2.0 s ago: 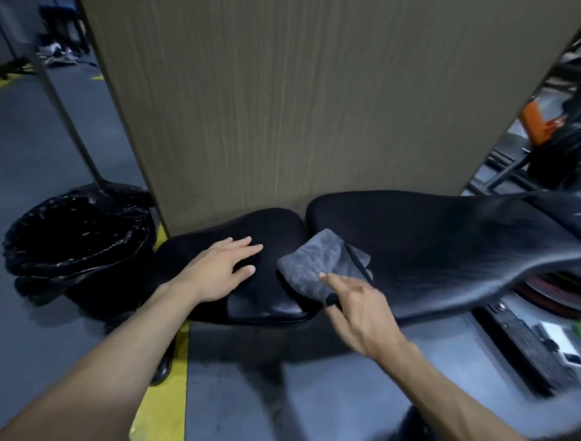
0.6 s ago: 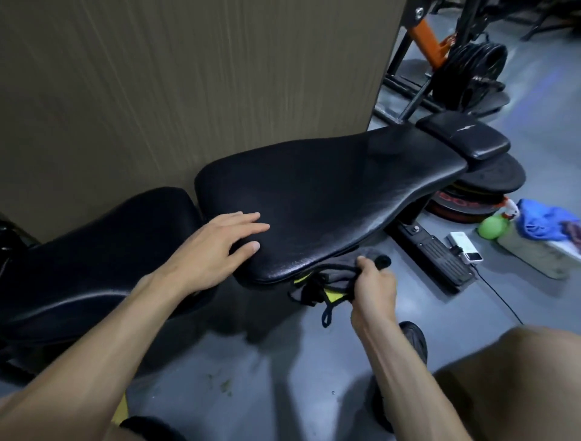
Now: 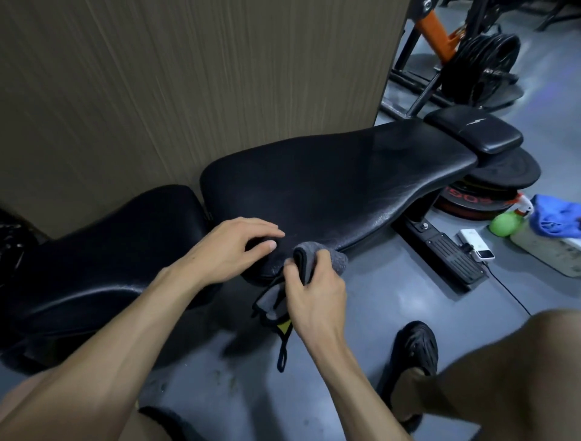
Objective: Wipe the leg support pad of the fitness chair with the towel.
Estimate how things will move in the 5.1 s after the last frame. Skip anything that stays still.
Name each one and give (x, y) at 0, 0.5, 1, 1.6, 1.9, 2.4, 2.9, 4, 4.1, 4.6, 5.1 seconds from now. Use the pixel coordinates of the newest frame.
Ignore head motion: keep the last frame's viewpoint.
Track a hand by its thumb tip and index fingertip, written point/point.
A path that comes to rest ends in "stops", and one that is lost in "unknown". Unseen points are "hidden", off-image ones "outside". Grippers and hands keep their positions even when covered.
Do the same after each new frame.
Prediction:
gray microfiber towel: (301, 277) (281, 265) (318, 256) (340, 244) (343, 247) (302, 264) (304, 260) (279, 270) (251, 275) (301, 263) (403, 205)
left hand: (273, 242)/(284, 231) (223, 257)/(236, 242) (229, 250)/(242, 235) (270, 241)/(278, 223) (272, 240)/(281, 223) (258, 238)/(267, 220) (263, 239)/(271, 222) (249, 224)/(263, 211) (246, 210)/(258, 202) (269, 211)/(280, 206) (309, 212)/(315, 207)
right hand: (292, 257)/(306, 270) (254, 291)/(271, 240) (284, 285)/(287, 250) (317, 253)/(313, 220) (324, 260)/(358, 216) (320, 266)/(301, 246) (314, 266)/(298, 242) (293, 274)/(271, 249) (271, 285)/(246, 256) (310, 284)/(293, 240) (410, 223)/(398, 179)

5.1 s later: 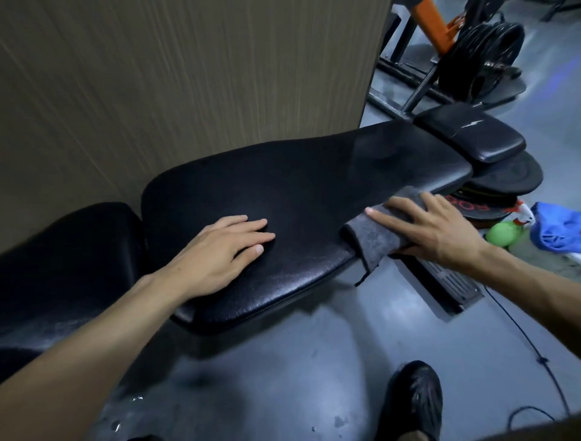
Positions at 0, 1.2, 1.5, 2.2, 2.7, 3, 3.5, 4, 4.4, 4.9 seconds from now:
gray microfiber towel: (381, 229) (370, 239) (366, 233) (399, 209) (435, 190) (402, 206) (398, 211) (432, 189) (472, 172) (489, 164)
left hand: (260, 245)/(274, 233) (288, 232)/(300, 212) (289, 232)/(298, 212) (295, 231)/(299, 211) (338, 224)/(340, 208) (336, 226)/(340, 209) (366, 213)/(367, 197) (411, 185)/(413, 168) (439, 162)/(437, 154) (436, 161)/(441, 152)
right hand: (390, 249)/(374, 198) (380, 251)/(357, 208) (376, 250)/(351, 208) (397, 217)/(391, 175) (431, 203)/(428, 161) (404, 221)/(395, 178) (401, 224)/(390, 184) (433, 205)/(427, 165) (467, 184)/(469, 151) (494, 178)/(495, 142)

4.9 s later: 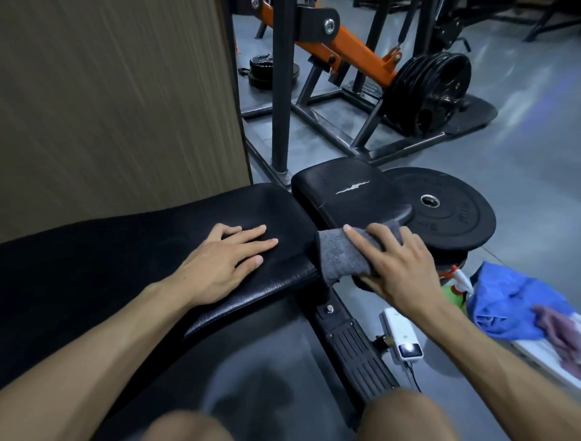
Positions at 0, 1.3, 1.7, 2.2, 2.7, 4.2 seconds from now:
gray microfiber towel: (352, 252) (282, 155) (291, 187) (321, 187) (275, 172) (395, 247)
left hand: (260, 257)/(279, 240) (262, 252)/(277, 232) (258, 252)/(274, 233) (260, 253)/(277, 235) (258, 252)/(273, 233) (356, 212)/(368, 196)
right hand: (363, 270)/(355, 225) (289, 167)/(303, 147) (302, 203)/(308, 188) (324, 205)/(337, 162) (289, 184)/(293, 166) (397, 265)/(414, 237)

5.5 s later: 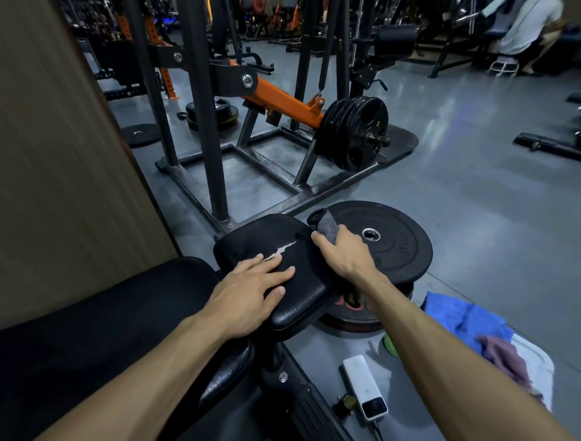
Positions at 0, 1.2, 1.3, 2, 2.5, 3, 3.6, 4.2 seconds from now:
gray microfiber towel: (328, 227) (282, 202) (272, 202) (227, 211) (197, 222) (193, 223) (142, 246) (77, 278)
left hand: (283, 284)/(297, 263) (252, 280)/(270, 258) (238, 278)/(256, 255) (237, 279)/(255, 255) (235, 278)/(254, 256) (221, 283)/(241, 262) (5, 395)/(44, 351) outside
right hand: (314, 231)/(331, 240) (280, 213)/(285, 208) (268, 212)/(277, 207) (224, 213)/(242, 218) (196, 224)/(215, 230) (190, 226)/(208, 236) (130, 253)/(154, 254) (63, 285)/(97, 277)

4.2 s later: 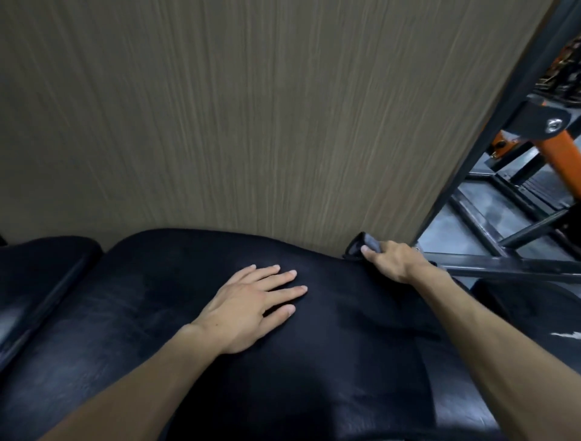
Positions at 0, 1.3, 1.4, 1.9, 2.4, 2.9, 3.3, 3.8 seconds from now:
gray microfiber towel: (366, 246) (270, 225) (292, 231) (226, 218) (175, 213) (151, 214) (97, 229) (92, 231)
left hand: (291, 305)/(306, 283) (197, 303)/(218, 278) (162, 300)/(186, 275) (126, 296)/(151, 272) (110, 290)/(140, 272) (74, 292)/(107, 273) (33, 291)/(66, 284) (44, 284)/(67, 281)
right hand: (364, 247)/(371, 251) (269, 231)/(280, 229) (284, 235)/(295, 234) (221, 220)/(231, 220) (170, 217)/(184, 214) (145, 217)/(161, 213) (89, 227)/(101, 234) (67, 240)/(91, 246)

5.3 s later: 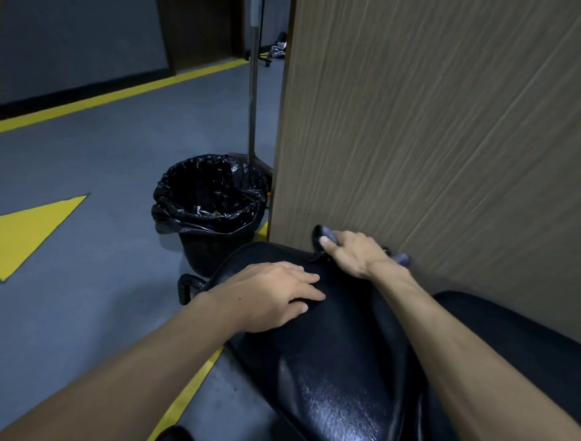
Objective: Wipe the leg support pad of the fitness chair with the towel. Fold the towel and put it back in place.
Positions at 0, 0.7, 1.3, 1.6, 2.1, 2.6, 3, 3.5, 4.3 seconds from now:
gray microfiber towel: (332, 240) (267, 225) (222, 241) (227, 268) (253, 314) (211, 254) (193, 289) (298, 368) outside
left hand: (308, 302)/(329, 290) (243, 284)/(271, 275) (153, 242)/(185, 245) (158, 237)/(191, 238) (164, 238)/(197, 242) (117, 244)/(157, 236) (122, 261)/(165, 257) (166, 291)/(200, 293) outside
right hand: (324, 236)/(327, 237) (258, 221)/(260, 224) (205, 241)/(216, 239) (214, 313)/(202, 299) (227, 385)/(220, 351) (179, 254)/(206, 255) (163, 346)/(188, 336) (303, 394)/(311, 425) unknown

